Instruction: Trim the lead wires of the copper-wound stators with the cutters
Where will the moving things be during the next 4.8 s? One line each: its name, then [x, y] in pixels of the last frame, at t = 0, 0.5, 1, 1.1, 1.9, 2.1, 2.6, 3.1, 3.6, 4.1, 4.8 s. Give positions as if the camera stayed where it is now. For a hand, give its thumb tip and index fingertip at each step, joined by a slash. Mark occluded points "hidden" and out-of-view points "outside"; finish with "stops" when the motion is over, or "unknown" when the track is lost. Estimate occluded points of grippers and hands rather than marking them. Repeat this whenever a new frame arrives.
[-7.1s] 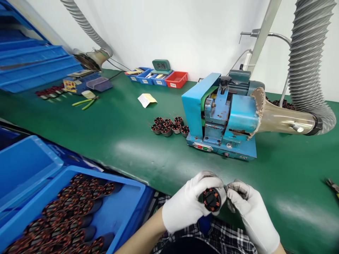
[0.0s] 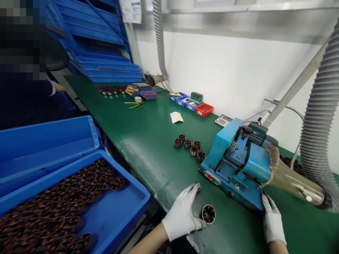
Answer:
copper-wound stator: [208, 214] [213, 216] [211, 219] [211, 219] [210, 219] [211, 221] [208, 222] [210, 225] [208, 220] stops
left hand: [201, 226]/[200, 186] [213, 230]/[222, 200] [215, 238]/[218, 197] [212, 237]/[219, 200] [214, 235]/[216, 209] [214, 229]/[215, 212] [211, 239]/[217, 204] [213, 245]/[216, 216] [211, 236]/[216, 207] [211, 239]/[214, 217] [207, 235]/[214, 201]
right hand: [266, 196]/[266, 195] [212, 213]/[212, 206] [229, 209]/[231, 204] [213, 211]/[214, 208] [216, 225]/[214, 232] [218, 233]/[214, 237] [213, 236]/[211, 229] [221, 226]/[219, 231] [218, 229]/[217, 221] [221, 229]/[217, 231] [222, 226]/[214, 209]

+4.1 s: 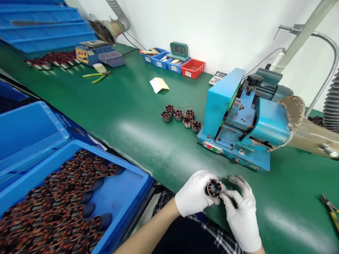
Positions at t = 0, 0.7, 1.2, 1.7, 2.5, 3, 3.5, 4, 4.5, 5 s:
copper-wound stator: [213, 188] [213, 186] [214, 187] [223, 195] [224, 193] [225, 193] [225, 194] [217, 191] [229, 191] [232, 203]
left hand: [218, 204]/[218, 186] [213, 200]/[217, 171] [220, 203]/[217, 174] [235, 218]/[236, 177] [222, 197]/[225, 197] [225, 196]/[226, 197] [224, 196]/[226, 196] [224, 211]/[227, 181] [239, 215]/[239, 206] [233, 221]/[248, 209]
right hand: [227, 195]/[224, 197] [228, 191]/[219, 177] [247, 196]/[240, 191] unknown

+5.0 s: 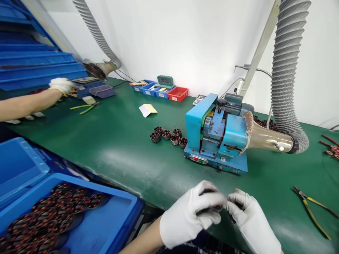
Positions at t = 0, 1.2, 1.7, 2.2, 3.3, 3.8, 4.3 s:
yellow-handled cutters: [306, 200] [306, 200] [306, 200] [310, 204] [225, 214] [265, 185] [309, 193]
copper-wound stator: [213, 201] [205, 198] [201, 195] [211, 195] [212, 206] [202, 200] [262, 178]
left hand: [214, 215]/[224, 201] [208, 211]/[210, 192] [204, 206]/[205, 181] [210, 199]/[214, 199] [211, 205]/[215, 206] [200, 208]/[204, 208] [266, 221]/[269, 193]
right hand: [224, 201]/[222, 211] [210, 195]/[211, 202] [280, 195]/[269, 192] [302, 204]/[310, 203] [220, 214]/[218, 217] [269, 178]/[267, 173] [300, 192]/[301, 188]

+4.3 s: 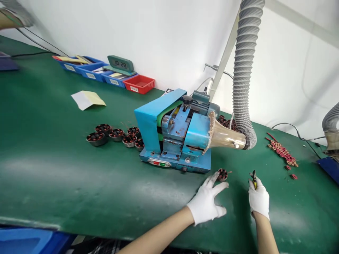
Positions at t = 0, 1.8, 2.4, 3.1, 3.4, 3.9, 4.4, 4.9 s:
yellow-handled cutters: [255, 181] hidden [239, 179] stops
copper-wound stator: [140, 144] [132, 199] [168, 206] [166, 206] [167, 207] [166, 207] stops
left hand: [222, 215]/[227, 187] [132, 214]/[142, 183] [173, 220]/[172, 184] [174, 221]/[174, 189] [173, 218]/[173, 194] [173, 217]/[171, 201] [173, 217]/[171, 202] [169, 216]/[172, 193]
right hand: [250, 181]/[251, 177] [162, 201]/[163, 195] [187, 183]/[187, 183] [193, 189]/[195, 184] [176, 208]/[175, 214] [179, 204]/[176, 201] [184, 197]/[184, 200] [172, 211]/[168, 214]

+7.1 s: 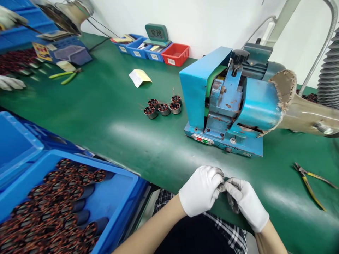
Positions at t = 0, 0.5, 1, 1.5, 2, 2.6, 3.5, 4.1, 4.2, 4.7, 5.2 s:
yellow-handled cutters: [305, 175] [305, 175] [305, 175] [305, 175] [305, 175] [305, 175] [305, 175] [305, 175] [305, 175] [278, 194] [232, 209]
copper-wound stator: [219, 183] [221, 183] [220, 184] [212, 182] [218, 187] [223, 200] [215, 187] [209, 183] [213, 185] [220, 186] [220, 193]
left hand: [220, 188]/[222, 185] [219, 188]/[223, 186] [220, 187]/[222, 187] [218, 198]/[221, 173] [229, 207]/[229, 190] [224, 210]/[239, 194] [213, 189]/[222, 181] [218, 195]/[220, 178] [221, 191]/[224, 179] [218, 191]/[223, 191] [218, 192]/[222, 192]
right hand: [223, 181]/[226, 194] [227, 187]/[226, 186] [238, 191]/[238, 186] [227, 184]/[221, 181] [241, 190]/[232, 197] [238, 192]/[233, 196] [221, 181]/[218, 190] [283, 168]/[281, 164] [294, 170]/[305, 162] [266, 194]/[264, 188] [222, 214]/[222, 203]

